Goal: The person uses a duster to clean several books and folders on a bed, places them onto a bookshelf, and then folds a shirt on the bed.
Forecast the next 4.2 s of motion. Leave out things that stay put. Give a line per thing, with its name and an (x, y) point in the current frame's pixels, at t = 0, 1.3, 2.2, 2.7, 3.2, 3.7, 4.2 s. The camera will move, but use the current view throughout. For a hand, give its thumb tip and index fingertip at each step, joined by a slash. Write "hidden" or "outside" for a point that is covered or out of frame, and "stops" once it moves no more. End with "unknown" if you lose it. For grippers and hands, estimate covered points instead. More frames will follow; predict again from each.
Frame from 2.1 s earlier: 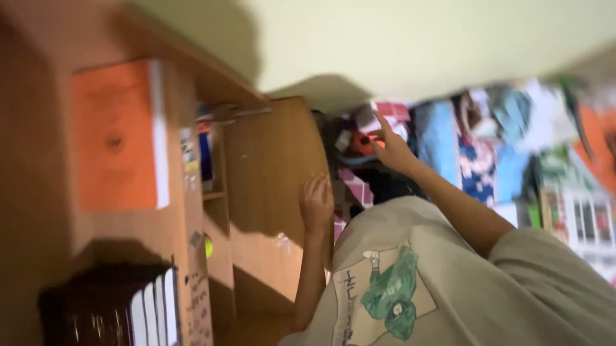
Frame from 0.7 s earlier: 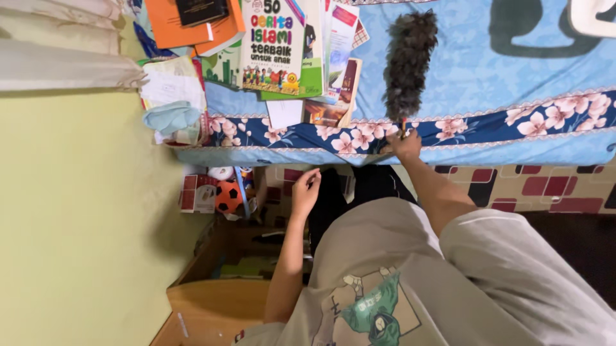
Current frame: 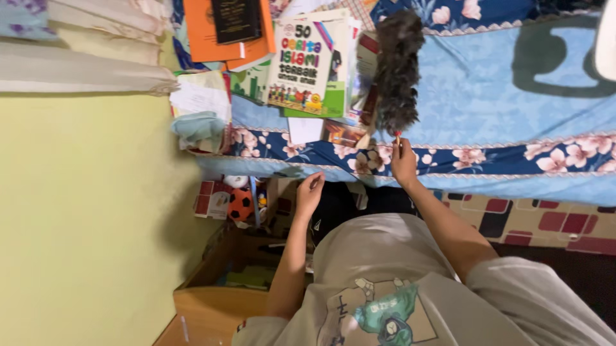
dark feather duster: (398, 75) (285, 58) (262, 93) (328, 110) (359, 144) (365, 150) (441, 68)
black book with gold Arabic lettering: (237, 20) outside (221, 49) (290, 141) (348, 162) (376, 161) (386, 178)
left hand: (323, 177)/(323, 174) (245, 33)/(237, 38) (252, 110)/(239, 90) (289, 153)/(277, 131) (329, 168)/(315, 144) (344, 168)/(333, 144) (351, 173)/(340, 145)
right hand: (395, 143)/(396, 141) (308, 119)/(312, 113) (333, 142)/(324, 121) (408, 169)/(400, 147) (455, 201)/(443, 174) (461, 197)/(451, 176) (480, 158)/(484, 138)

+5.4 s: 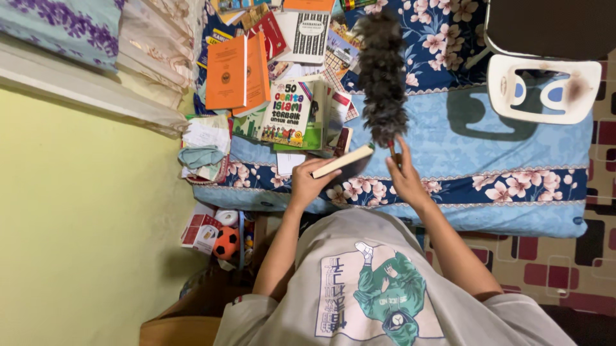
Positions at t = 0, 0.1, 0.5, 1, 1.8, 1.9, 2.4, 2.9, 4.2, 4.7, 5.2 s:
dark feather duster: (383, 79) (374, 81) (319, 137) (332, 119) (318, 144) (344, 120) (342, 119) (320, 136) (334, 92) (317, 108) (314, 146)
black book with gold Arabic lettering: (345, 163) (336, 159) (303, 160) (310, 150) (313, 150) (313, 150) (312, 137) (310, 148) (338, 165) (352, 174) (342, 154)
left hand: (338, 172)/(333, 158) (333, 166)/(327, 154) (306, 156)/(298, 147) (307, 154)/(299, 145) (301, 155)/(300, 149) (307, 150)/(297, 140) (292, 142)/(286, 136) (290, 143)/(284, 137) (327, 160)/(317, 161) (334, 174)/(338, 175) (319, 170)/(319, 163)
right hand: (388, 160)/(396, 139) (395, 166)/(402, 145) (388, 193)/(377, 170) (392, 188)/(381, 162) (394, 193)/(379, 170) (399, 183)/(391, 159) (386, 189)/(381, 164) (379, 200)/(369, 179) (362, 184)/(359, 165) (366, 195)/(357, 166) (384, 197)/(374, 180)

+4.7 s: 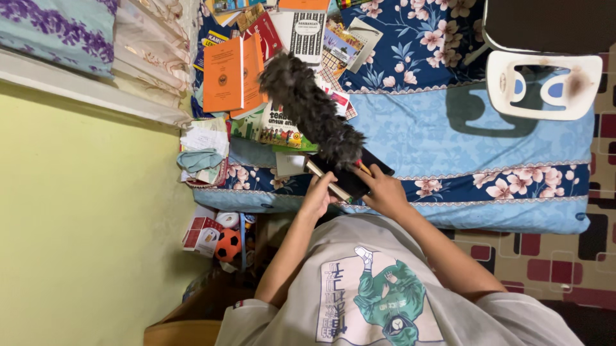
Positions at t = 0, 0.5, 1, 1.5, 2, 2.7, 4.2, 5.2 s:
dark feather duster: (313, 111) (311, 149) (311, 159) (314, 149) (347, 134) (323, 151) (354, 154) (354, 154)
black book with gold Arabic lettering: (350, 175) (340, 154) (329, 145) (329, 160) (326, 167) (323, 180) (250, 206) outside
left hand: (333, 175)/(337, 176) (318, 172)/(317, 164) (304, 168)/(311, 164) (315, 177)/(312, 173) (317, 183)/(316, 173) (318, 190)/(317, 180) (246, 232)/(230, 227) outside
right hand: (365, 196)/(355, 167) (383, 198)/(373, 181) (392, 199)/(375, 183) (389, 194)/(373, 176) (397, 191)/(386, 172) (389, 201)/(376, 185) (278, 204)/(275, 194) outside

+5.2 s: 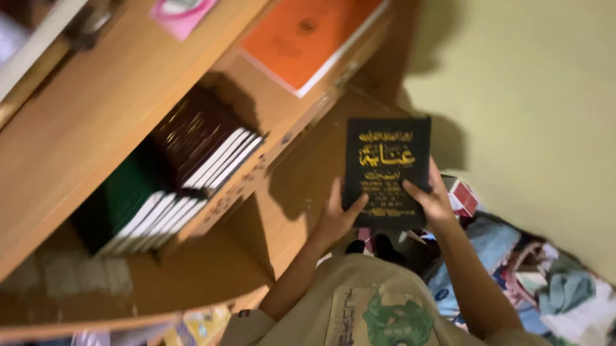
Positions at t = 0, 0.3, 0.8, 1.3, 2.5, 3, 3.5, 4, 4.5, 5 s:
black book with gold Arabic lettering: (387, 173) (301, 145) (211, 151) (186, 152) (185, 138) (185, 138) hidden hidden hidden hidden
left hand: (366, 196)/(355, 179) (299, 203)/(262, 189) (253, 195)/(250, 170) (221, 173)/(203, 151) (300, 183)/(301, 168) (399, 223)/(413, 217) (455, 334)/(468, 340) outside outside outside
right hand: (403, 183)/(417, 148) (327, 145)/(323, 107) (235, 125)/(227, 98) (229, 156)/(207, 117) (286, 144)/(284, 108) (472, 236)/(489, 226) outside outside outside outside

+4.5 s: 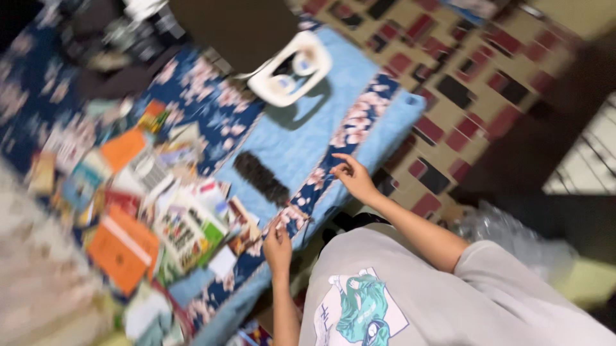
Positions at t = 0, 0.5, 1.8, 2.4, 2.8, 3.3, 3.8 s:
dark wardrobe door: hidden outside outside outside outside outside (554, 135)
left hand: (282, 226)/(279, 216) (343, 166)/(344, 159) outside outside outside outside (513, 29)/(562, 59)
right hand: (335, 170)/(333, 155) (430, 148)/(432, 140) outside outside outside outside (536, 73)/(541, 88)

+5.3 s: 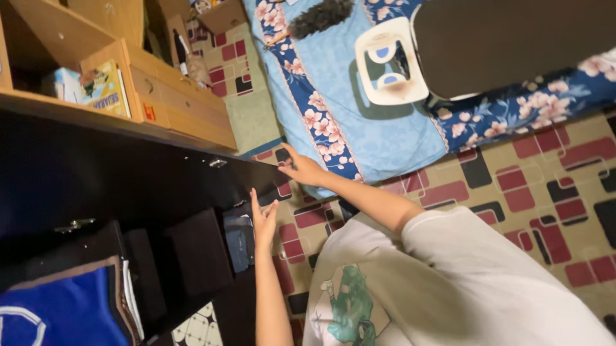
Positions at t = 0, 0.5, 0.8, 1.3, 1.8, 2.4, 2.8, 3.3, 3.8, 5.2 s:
dark wardrobe door: (130, 178) (151, 179) (151, 179) (151, 179) hidden hidden hidden hidden hidden hidden
left hand: (275, 202)/(252, 189) (319, 212)/(304, 193) (364, 210)/(354, 187) (488, 174)/(484, 154) (551, 145)/(550, 132) outside outside outside outside outside
right hand: (280, 171)/(282, 142) (349, 186)/(360, 163) (419, 187)/(437, 169) (581, 178)/(598, 165) outside outside outside outside outside outside

